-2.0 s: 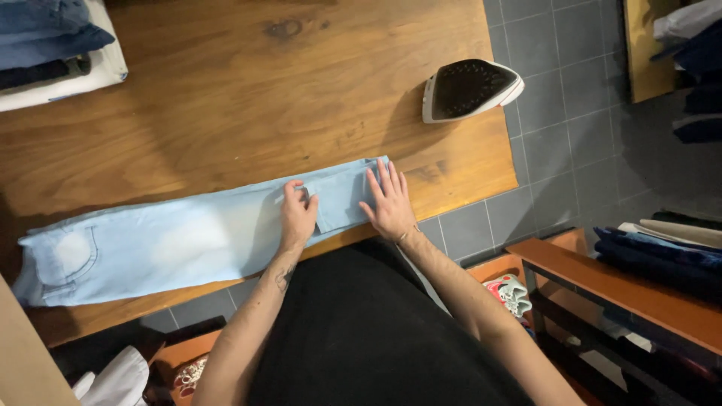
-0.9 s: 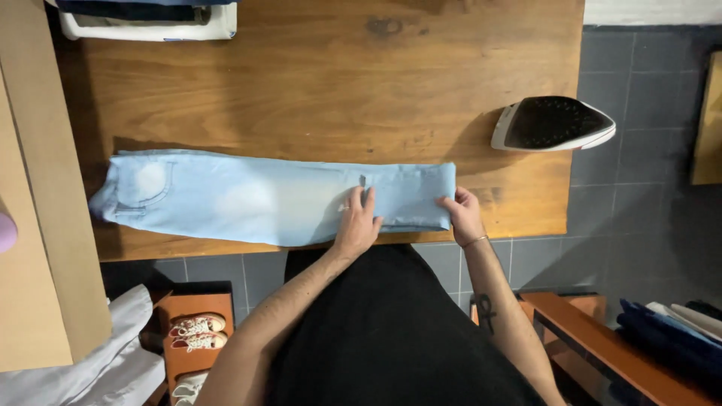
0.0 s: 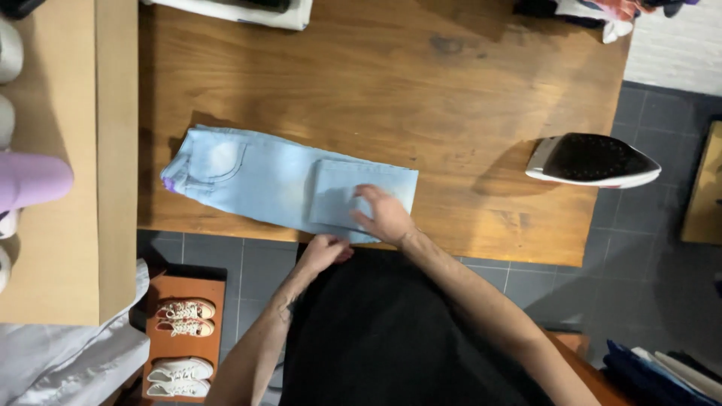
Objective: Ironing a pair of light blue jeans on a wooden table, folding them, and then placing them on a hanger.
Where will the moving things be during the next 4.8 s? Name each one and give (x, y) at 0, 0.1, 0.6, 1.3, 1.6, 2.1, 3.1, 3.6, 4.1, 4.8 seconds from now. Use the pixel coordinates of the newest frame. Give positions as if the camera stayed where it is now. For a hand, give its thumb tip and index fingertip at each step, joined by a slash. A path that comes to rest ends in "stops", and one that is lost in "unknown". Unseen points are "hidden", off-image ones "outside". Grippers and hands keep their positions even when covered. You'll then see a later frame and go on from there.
plain light blue jeans: (291, 185) (292, 184) (298, 183) (294, 183) (295, 184) (369, 187) (332, 192) (328, 184) (329, 185) (408, 196)
left hand: (351, 238)/(353, 241) (346, 232)/(348, 232) (342, 200)/(340, 175) (324, 183)/(307, 170) (326, 199)/(322, 173) (395, 217)/(402, 192) (290, 203)/(278, 195) (326, 184)/(317, 157) (300, 181)/(260, 161) (379, 202)/(384, 197)
right hand: (352, 213)/(352, 194) (369, 214)/(370, 188) (403, 213)/(423, 194) (399, 209)/(407, 209) (395, 209)/(404, 209) (418, 192)/(423, 199) (349, 217)/(349, 185) (331, 208)/(332, 168) (353, 199)/(370, 166) (404, 203)/(407, 211)

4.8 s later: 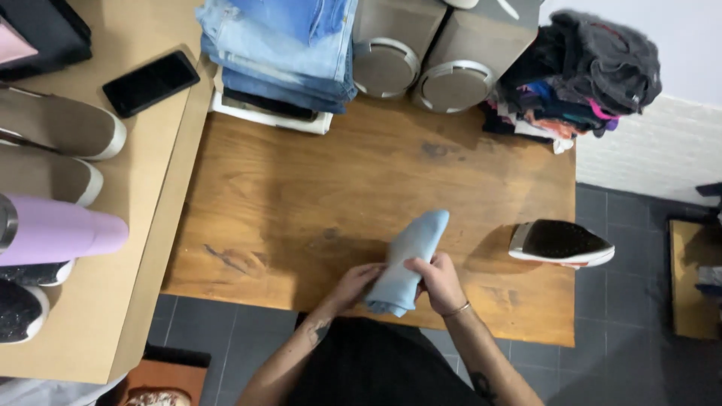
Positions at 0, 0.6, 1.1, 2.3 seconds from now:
plain light blue jeans: (407, 263) (379, 242) (380, 245) (349, 208)
left hand: (381, 270)/(385, 266) (311, 251)/(305, 241) (354, 277)/(340, 262) (322, 205)/(324, 197)
right hand: (405, 264)/(408, 273) (411, 278)/(416, 282) (401, 266)/(413, 263) (379, 225)/(387, 191)

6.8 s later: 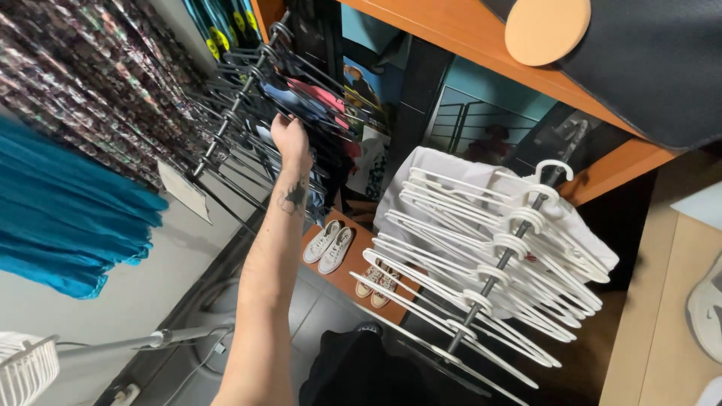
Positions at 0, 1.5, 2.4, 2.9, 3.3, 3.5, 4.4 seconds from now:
light blue jeans with black side stripe: (315, 201) (326, 204) (352, 255) (354, 305) (373, 369) (400, 389) outside
black plastic hanger: hidden (299, 143) (333, 222) (347, 292) (371, 364) (408, 405) outside
left hand: (297, 123)/(295, 111) (311, 148)/(312, 145) (343, 232)/(346, 223) (355, 314)/(360, 302) (370, 382)/(378, 371) outside outside

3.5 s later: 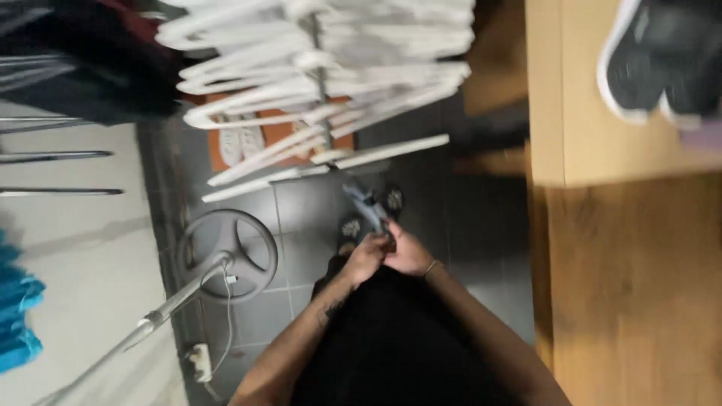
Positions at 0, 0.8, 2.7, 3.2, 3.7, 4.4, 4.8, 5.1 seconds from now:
light blue jeans with black side stripe: (368, 206) (493, 360) outside (609, 378) (609, 346) (661, 344) (670, 353) (607, 300)
black plastic hanger: (375, 214) outside outside outside outside outside outside outside
left hand: (384, 250)/(394, 242) (453, 273)/(453, 285) outside (604, 234)/(611, 227) (543, 194)/(532, 178) (605, 246)/(620, 220) (612, 240)/(624, 216) (607, 227)/(623, 204)
right hand: (382, 260)/(383, 219) outside outside outside outside outside outside outside

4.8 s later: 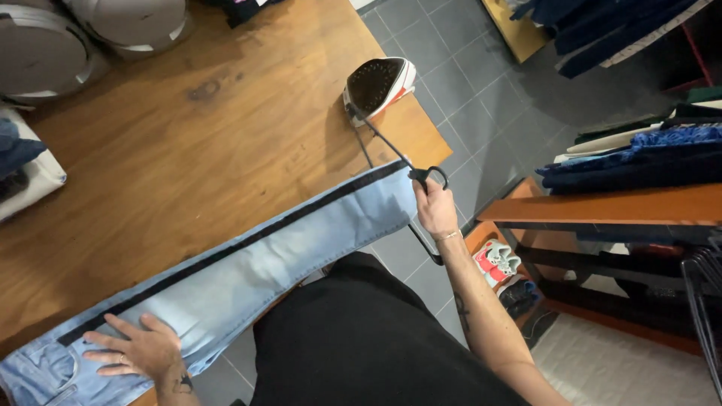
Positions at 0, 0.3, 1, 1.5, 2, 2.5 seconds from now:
black plastic hanger: (406, 183) (453, 174) (543, 150) (530, 146) (389, 164) (295, 326)
left hand: (145, 315)/(107, 317) (133, 320)/(94, 322) (195, 282)/(161, 274) (248, 264)/(220, 251) (297, 243)/(290, 231) (304, 313)/(297, 297)
right hand: (418, 182)/(410, 181) (456, 171)/(451, 165) (545, 178)/(537, 178) (549, 177)/(541, 181) (417, 189)/(415, 188) (298, 332)/(274, 333)

